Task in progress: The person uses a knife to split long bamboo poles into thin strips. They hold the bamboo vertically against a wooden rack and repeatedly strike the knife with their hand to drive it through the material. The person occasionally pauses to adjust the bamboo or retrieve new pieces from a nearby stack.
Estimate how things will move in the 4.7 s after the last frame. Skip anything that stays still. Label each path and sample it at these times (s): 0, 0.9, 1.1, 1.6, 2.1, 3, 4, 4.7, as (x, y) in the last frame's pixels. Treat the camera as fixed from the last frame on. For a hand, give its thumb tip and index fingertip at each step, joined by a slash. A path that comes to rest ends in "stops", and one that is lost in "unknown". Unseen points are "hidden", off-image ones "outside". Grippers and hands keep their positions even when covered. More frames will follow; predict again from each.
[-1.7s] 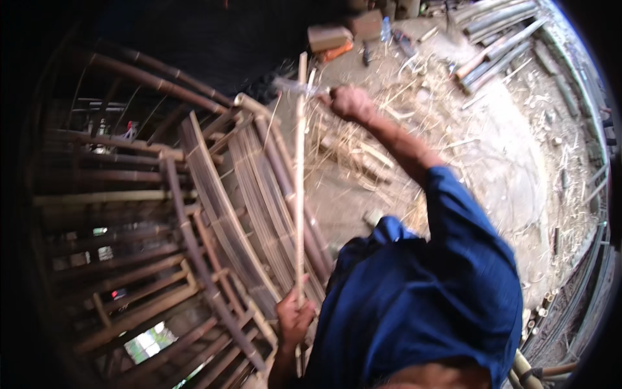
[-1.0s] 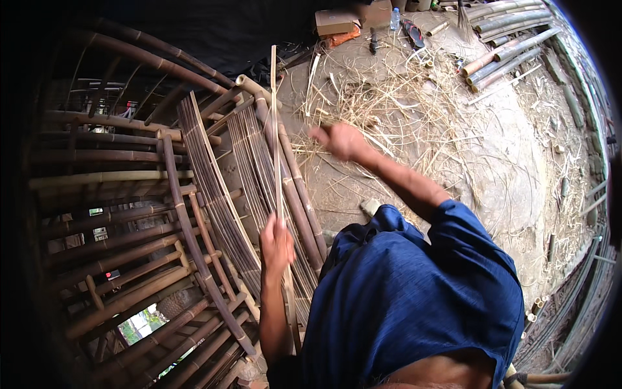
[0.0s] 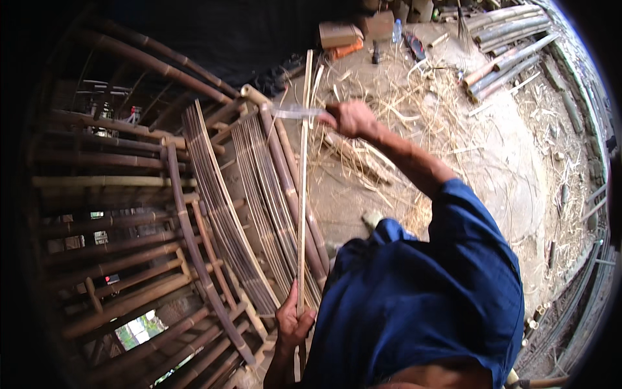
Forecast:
large knife with dark handle: (306, 114) (311, 183) (324, 97) (331, 168) (286, 241) (305, 340) (268, 185) (262, 209)
long thin bamboo strip: (302, 209) (300, 203) (314, 194) (235, 319) (279, 300) (301, 349) (289, 259) (253, 206)
left hand: (310, 309)/(292, 281) (314, 287)/(297, 267) (318, 298)/(301, 277) (213, 313)/(196, 300) (297, 333)/(291, 319) (323, 361)/(307, 350) (305, 373)/(293, 352) (268, 209)/(267, 206)
right hand: (319, 117)/(335, 117) (324, 155)/(333, 145) (329, 119)/(344, 116) (320, 181)/(332, 187) (275, 260)/(276, 262) (316, 346)/(325, 324) (258, 195)/(269, 206) (273, 212)/(285, 191)

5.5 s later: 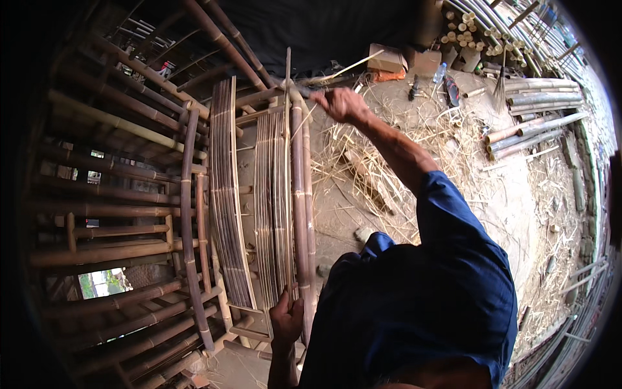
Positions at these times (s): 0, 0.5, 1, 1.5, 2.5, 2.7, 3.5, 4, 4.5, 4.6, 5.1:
large knife with dark handle: (309, 93) (315, 172) (323, 106) (315, 162) (330, 92) (289, 127) (284, 115) (320, 54) (328, 92) (320, 89) (317, 88)
long thin bamboo strip: (289, 199) (277, 193) (305, 181) (303, 184) (316, 164) (292, 174) (284, 181) (298, 175) (295, 173) (299, 168) (291, 172)
left hand: (302, 301)/(296, 286) (290, 252)/(294, 251) (299, 287)/(307, 293) (312, 234)/(301, 221) (306, 289)/(295, 272) (287, 206)/(282, 189) (297, 264)/(297, 252) (301, 304)/(303, 302) (300, 296)/(301, 290) (302, 294)/(304, 288) (301, 289)/(302, 281)
right hand: (314, 94)/(337, 104) (300, 178)/(309, 183) (309, 107)/(316, 118) (323, 183)/(336, 178) (315, 98)/(315, 113) (281, 142)/(290, 154) (300, 127)/(322, 128) (330, 64)/(348, 76) (318, 83)/(313, 99) (309, 88)/(305, 101) (299, 93)/(300, 101)

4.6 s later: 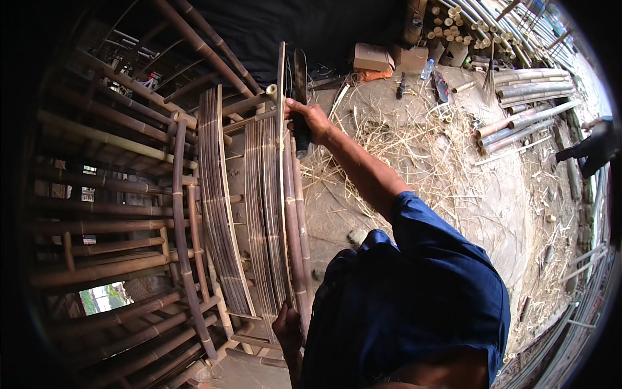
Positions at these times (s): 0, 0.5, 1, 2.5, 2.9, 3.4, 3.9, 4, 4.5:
large knife with dark handle: (301, 99) (298, 99) (281, 151) (322, 172) (337, 150) (341, 155) (294, 234) (295, 231) (299, 218)
long thin bamboo strip: (282, 185) (274, 189) (258, 200) (310, 191) (317, 192) (319, 187) (255, 253) (254, 258) (230, 242)
left hand: (291, 308)/(294, 301) (290, 303)/(292, 295) (277, 282)/(276, 277) (302, 238)/(301, 244) (301, 263)/(302, 259) (290, 285)/(287, 278) (178, 344)/(171, 340) (179, 327)/(170, 323) (162, 303)/(165, 257)
right hand: (289, 99)/(286, 112) (279, 105)/(281, 113) (278, 175)/(290, 179) (328, 174)/(342, 173) (338, 157)/(351, 158) (346, 163)/(364, 166) (322, 241)/(313, 230) (319, 238)/(311, 229) (317, 225)/(318, 222)

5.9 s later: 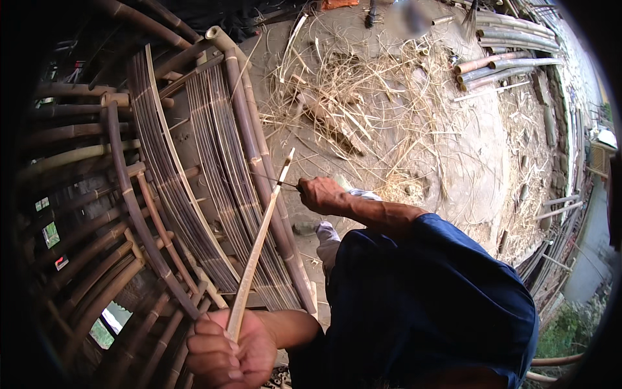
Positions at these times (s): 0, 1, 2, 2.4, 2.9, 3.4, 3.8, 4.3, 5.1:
large knife with dark handle: (287, 184) (319, 113) (307, 202) (289, 212) outside (289, 192) (277, 126) (319, 81) (243, 134)
long thin bamboo strip: (255, 258) (263, 234) (308, 183) (300, 208) (305, 201) (295, 244) (290, 249) (320, 211) (284, 259)
left hand: outside/(234, 371) (313, 370)/(290, 354) (331, 231)/(328, 217) (343, 286)/(326, 257) (339, 352)/(340, 332) (337, 297)/(302, 268) (343, 336)/(311, 316) (334, 325)/(320, 297) (319, 331)/(313, 308)
right hand: (297, 191)/(301, 187) (293, 125)/(294, 131) (339, 213)/(346, 179) (332, 184)/(347, 168) (352, 0)/(361, 16) (320, 229)/(335, 201) (313, 136)/(340, 134) (297, 110)/(299, 129) (302, 156)/(335, 107)

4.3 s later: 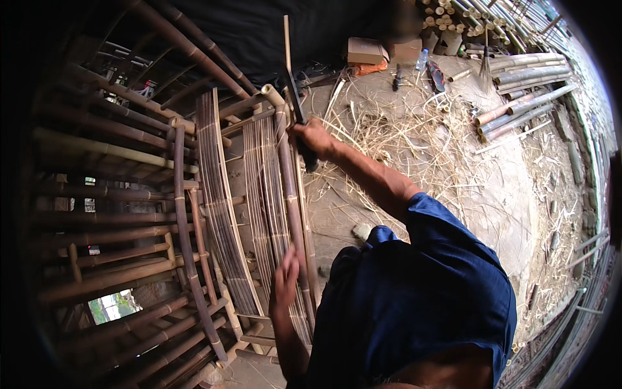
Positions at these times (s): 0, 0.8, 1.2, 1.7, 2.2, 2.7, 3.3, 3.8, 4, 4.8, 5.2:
large knife with dark handle: (299, 117) (271, 132) (272, 136) (330, 106) (290, 203) (299, 87) (309, 186) (290, 194) (317, 184) (318, 160) (269, 155)
long thin bamboo strip: (299, 180) (273, 187) (271, 201) (256, 231) (283, 214) (263, 215) (288, 217) (287, 227) (279, 231) (231, 310) (264, 283)
left hand: (296, 261)/(295, 247) (281, 250)/(284, 239) (279, 291)/(278, 281) (269, 286)/(273, 285) (288, 256)/(289, 248) (276, 292)/(280, 298) (298, 267)/(302, 263) (303, 295)/(305, 287) (291, 291)/(294, 290) (220, 348)/(218, 347) (258, 314)/(261, 311)
right hand: (290, 128)/(292, 137) (288, 143)/(308, 129) (284, 146)/(306, 138) (320, 112)/(317, 98) (294, 219)/(303, 201) (293, 102)/(315, 111) (302, 192)/(316, 189) (299, 193)/(310, 176) (306, 188)/(315, 192) (283, 186)/(284, 198) (240, 198)/(245, 198)

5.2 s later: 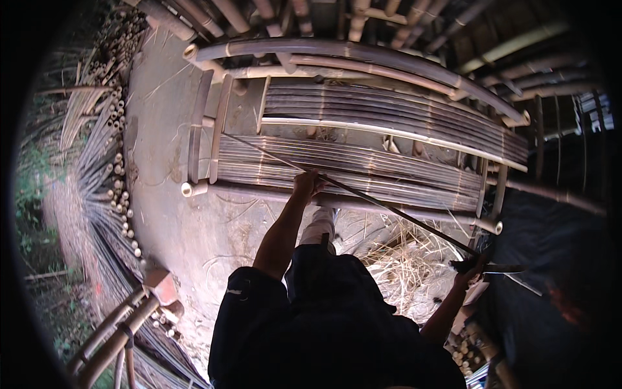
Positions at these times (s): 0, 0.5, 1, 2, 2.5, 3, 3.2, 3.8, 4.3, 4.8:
large knife with dark handle: (486, 267) (480, 204) (390, 191) (376, 188) stops
long thin bamboo strip: (364, 196) (369, 157) (348, 128) (396, 135) (427, 138) (429, 135) (429, 135) (434, 137) (399, 129) (370, 135)
left hand: (314, 169)/(318, 174) (300, 140)/(299, 146) (324, 135)/(315, 127) (354, 127)/(353, 119) (363, 125)/(351, 124) (366, 125)/(360, 113) (369, 129)/(363, 122) (377, 131)/(370, 126) (364, 129)/(355, 129) (350, 135)/(342, 132)
right hand: (484, 257)/(480, 258) (472, 180)/(470, 182) (391, 186)/(398, 182) (427, 141)/(439, 141) (440, 146)/(449, 141) (432, 146)/(442, 139) (435, 142)/(442, 139) (433, 144)/(437, 144) (424, 146)/(429, 144) (416, 149)/(422, 150)

